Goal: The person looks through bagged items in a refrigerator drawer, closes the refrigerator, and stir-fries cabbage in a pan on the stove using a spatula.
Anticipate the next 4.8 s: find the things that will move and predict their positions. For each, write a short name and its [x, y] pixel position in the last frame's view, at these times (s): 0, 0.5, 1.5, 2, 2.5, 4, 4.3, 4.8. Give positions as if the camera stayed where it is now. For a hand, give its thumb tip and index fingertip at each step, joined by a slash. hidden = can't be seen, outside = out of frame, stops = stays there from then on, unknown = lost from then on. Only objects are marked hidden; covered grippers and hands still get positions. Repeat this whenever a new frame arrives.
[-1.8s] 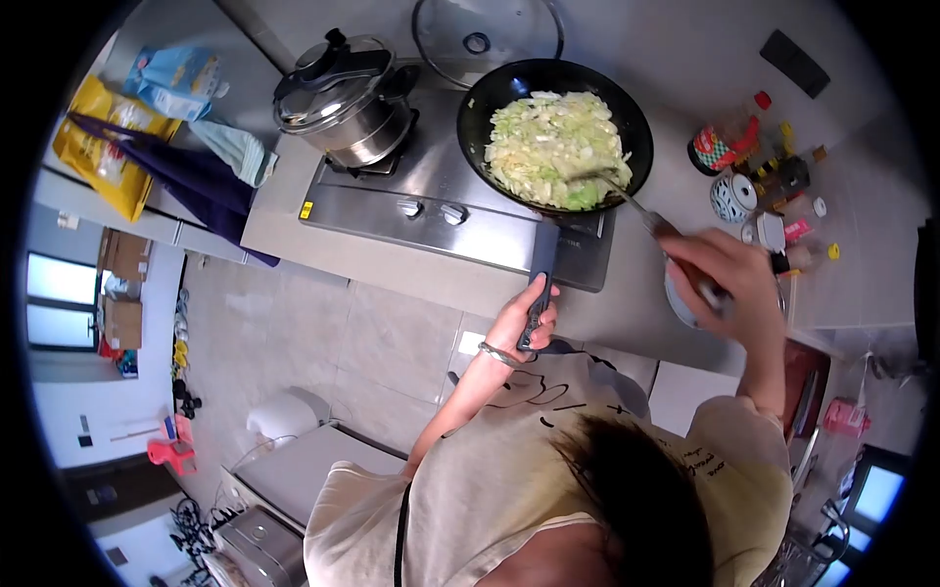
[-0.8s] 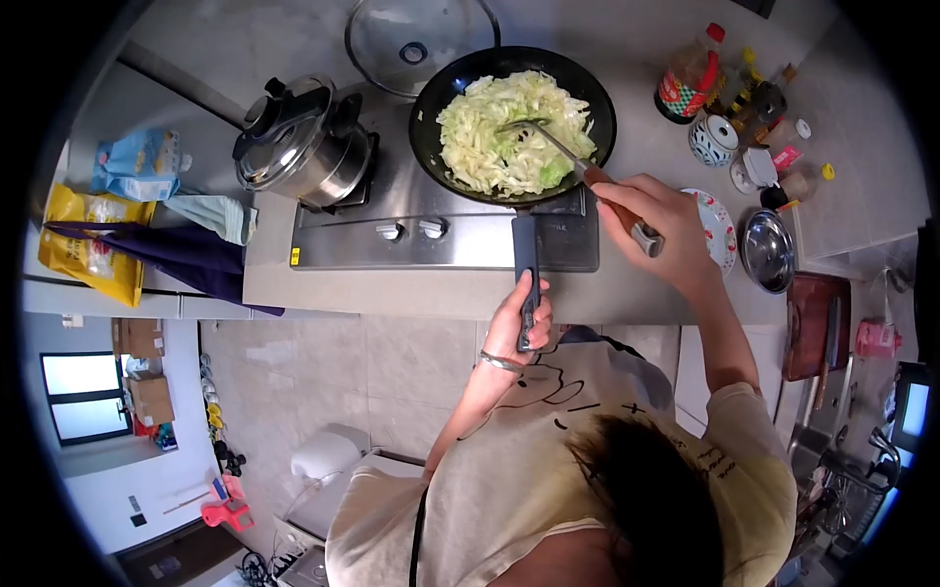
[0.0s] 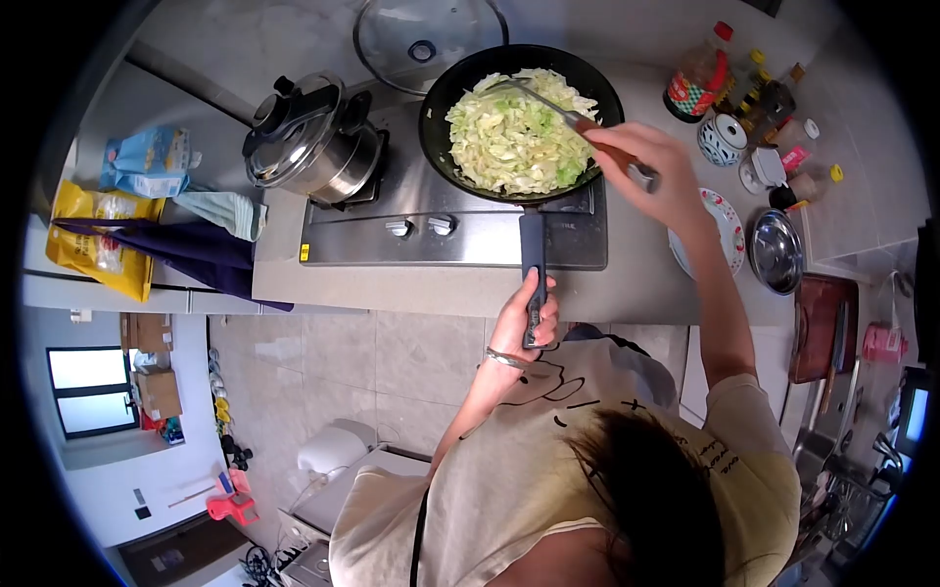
metal spatula with wooden handle: [566, 114] [584, 161] [588, 148] [597, 151] [604, 150] [617, 140] [606, 171] [649, 72]
chopped cabbage: [520, 132] [523, 131] [532, 133] [541, 132] [544, 133] [546, 134] [545, 132] [535, 132]
right hand: [600, 162]/[595, 143] [625, 210]/[619, 193] [612, 202]/[607, 184] [615, 212]/[614, 196] [622, 207]/[622, 190] [651, 184]/[652, 165] [632, 221]/[630, 203] [686, 68]/[681, 71]

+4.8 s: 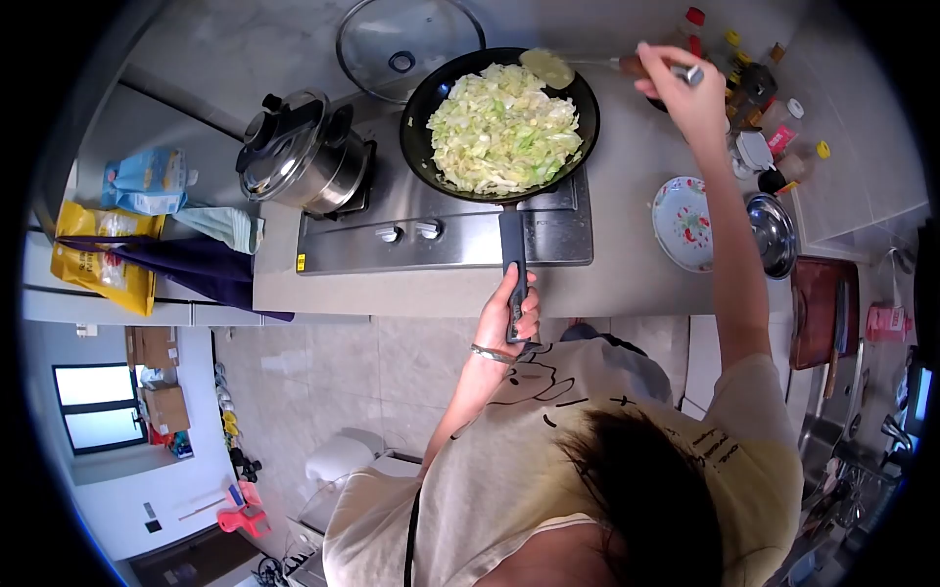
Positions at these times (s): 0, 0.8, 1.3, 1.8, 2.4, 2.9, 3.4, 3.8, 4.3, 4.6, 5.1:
metal spatula with wooden handle: [609, 62] [582, 48] [517, 97] [606, 155] [507, 133] [576, 46] [579, 93] [552, 180] [552, 54] [513, 96] [597, 173]
chopped cabbage: [502, 131] [498, 144] [496, 151] [491, 156] [472, 142] [482, 139] [484, 132] [467, 150] [489, 140] [482, 153] [464, 163]
right hand: [645, 53]/[642, 57] [632, 31]/[619, 29] [567, 84]/[553, 81] [676, 166]/[658, 156] [529, 121]/[540, 116] outside [634, 70]/[622, 78] [613, 253]/[604, 233] [595, 16]/[588, 24] [571, 91]/[558, 84] [691, 206]/[673, 195]

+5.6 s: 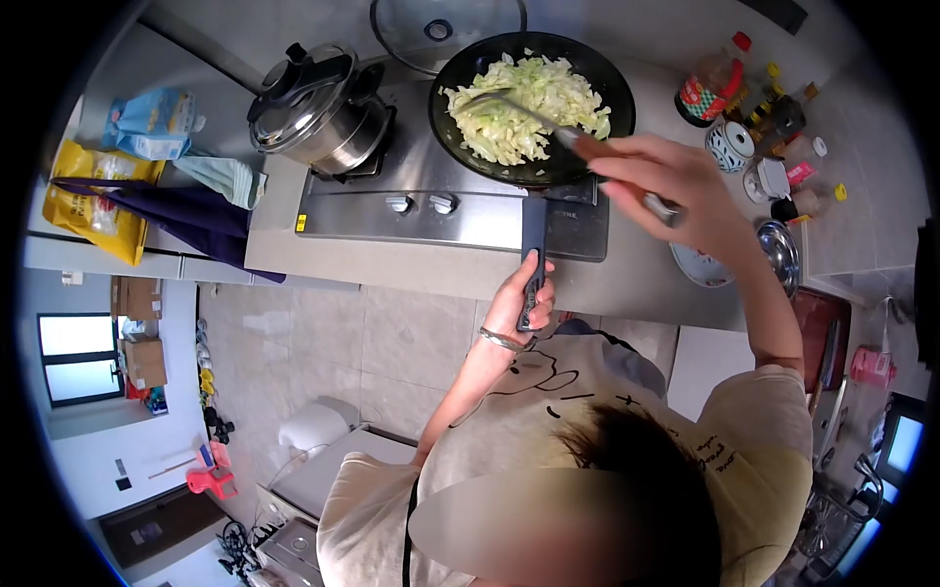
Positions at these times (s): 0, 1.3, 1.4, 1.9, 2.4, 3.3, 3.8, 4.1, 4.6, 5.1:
metal spatula with wooden handle: [561, 132] [604, 175] [603, 151] [650, 164] [591, 117] [554, 115] [607, 74] [617, 23] [585, 69] [560, 52]
chopped cabbage: [526, 109] [544, 114] [541, 114] [542, 115] [541, 116] [535, 114] [538, 115] [537, 116] [537, 126] [540, 125]
right hand: [613, 192]/[607, 173] [652, 237]/[648, 218] [640, 208]/[637, 191] [702, 226]/[701, 208] [624, 165]/[620, 149] [608, 152]/[597, 139] [663, 82]/[656, 73] outside [653, 43]/[642, 44] [625, 33]/[614, 34]

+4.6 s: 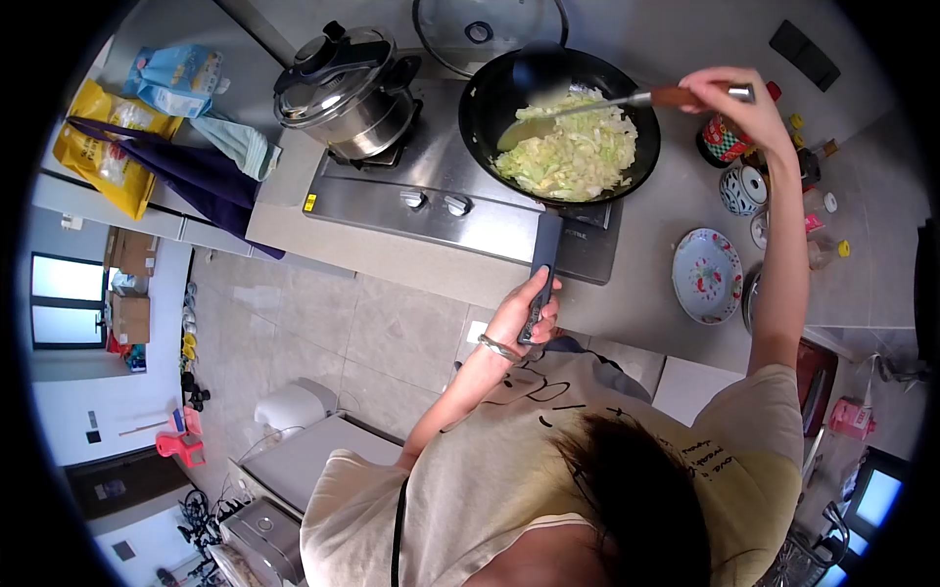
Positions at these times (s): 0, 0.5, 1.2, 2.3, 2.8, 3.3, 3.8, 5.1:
metal spatula with wooden handle: [626, 100] [599, 76] [614, 131] [625, 162] [635, 154] [647, 201] [632, 179] [613, 159]
right hand: [696, 86]/[684, 85] [666, 68]/[655, 68] [663, 156]/[657, 142] [657, 215]/[653, 199] [679, 199]/[675, 181] [681, 262]/[678, 245] [664, 228]/[665, 214] [635, 214]/[637, 202]

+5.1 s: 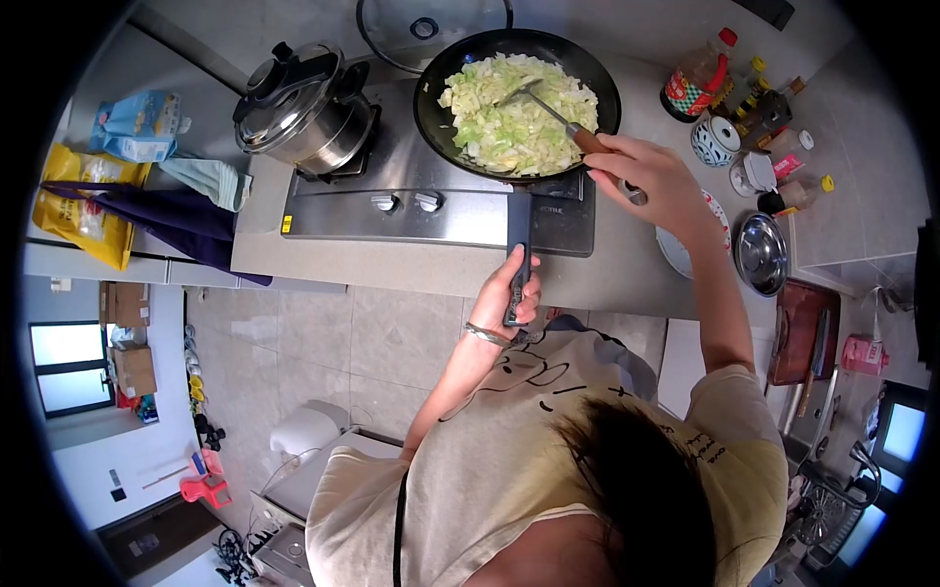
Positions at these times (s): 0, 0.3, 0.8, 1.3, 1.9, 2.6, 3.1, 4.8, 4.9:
metal spatula with wooden handle: [566, 123] [561, 127] [605, 119] [631, 58] [620, 78] [619, 30] [563, 78] [514, 67] [544, 64]
chopped cabbage: [520, 114] [520, 115] [516, 112] [515, 114] [514, 113] [511, 117] [510, 125] [505, 112] [494, 111]
right hand: [599, 174]/[598, 162] [594, 182]/[591, 170] [663, 166]/[653, 149] [677, 48]/[683, 53] [683, 57]/[675, 64] [674, 2]/[665, 4] [635, 69]/[620, 63] [534, 5]/[546, 23] [577, 3]/[582, 16]

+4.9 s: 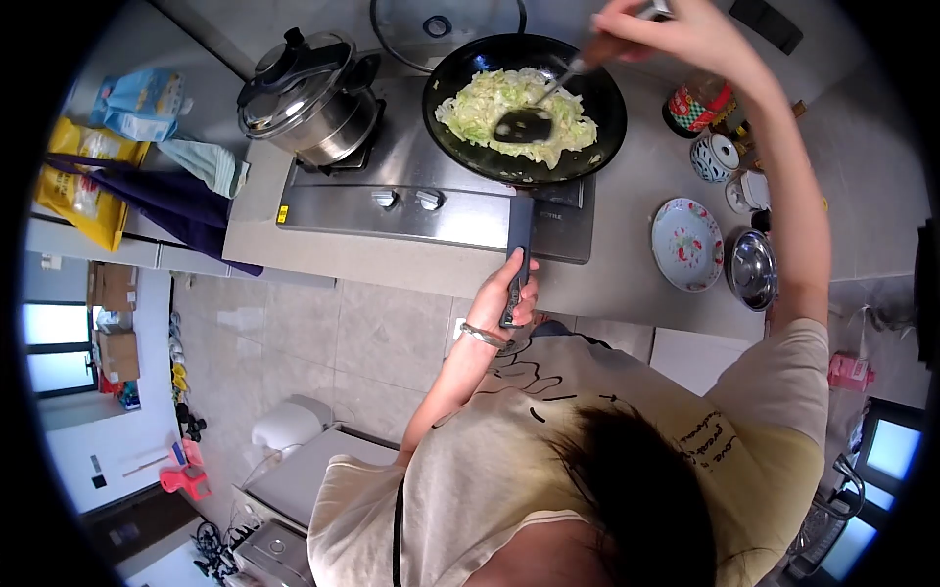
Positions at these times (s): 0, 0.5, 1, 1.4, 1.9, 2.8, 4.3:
metal spatula with wooden handle: [568, 73] [619, 51] [635, 95] [603, 133] [622, 45] [661, 163] [615, 98]
right hand: [608, 19]/[609, 31] outside/[658, 18] [699, 70]/[694, 76] [657, 163]/[650, 149] [675, 18]/[666, 22] [740, 207]/[726, 188] [685, 83]/[676, 86]

